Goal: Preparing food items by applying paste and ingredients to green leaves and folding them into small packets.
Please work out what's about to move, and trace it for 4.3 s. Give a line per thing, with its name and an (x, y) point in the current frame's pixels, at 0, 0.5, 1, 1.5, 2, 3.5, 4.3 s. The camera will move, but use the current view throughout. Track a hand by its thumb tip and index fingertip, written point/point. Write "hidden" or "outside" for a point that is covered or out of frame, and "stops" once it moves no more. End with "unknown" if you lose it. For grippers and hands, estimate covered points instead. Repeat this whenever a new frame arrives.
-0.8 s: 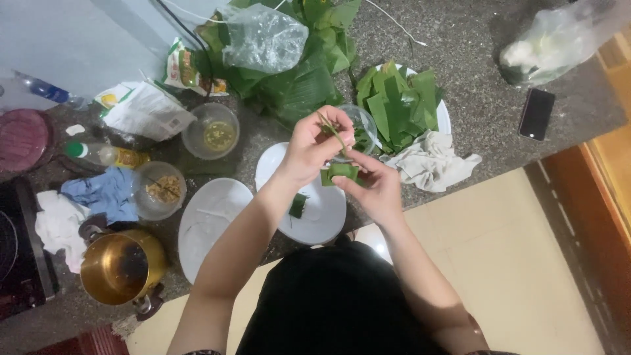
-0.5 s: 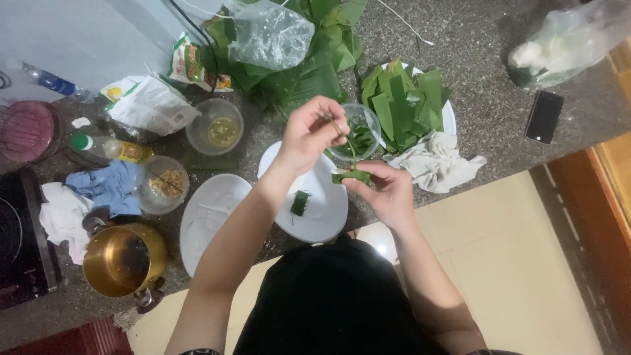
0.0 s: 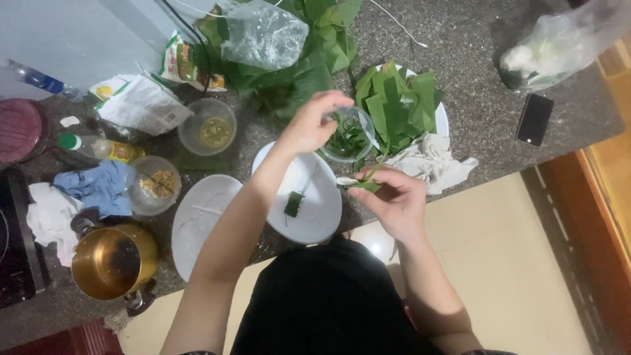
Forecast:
folded green leaf packet with white paste: (362, 184) (350, 187) (339, 180) (342, 207) (342, 195) (355, 201) (328, 268)
thin green leaf tying strip: (372, 172) (348, 165) (300, 182) (301, 201) (299, 204) (351, 223) (308, 239)
left hand: (335, 125)/(354, 105) (349, 179)/(338, 181) (323, 206)/(322, 207) (313, 203)/(317, 199) (281, 194)/(285, 188) (311, 221)/(313, 177) (302, 227)/(306, 225)
right hand: (349, 191)/(358, 179) (329, 191)/(335, 176) (330, 182)/(340, 167) (332, 213)/(341, 202) (328, 205)/(338, 193) (339, 203)/(358, 190) (332, 263)/(334, 268)

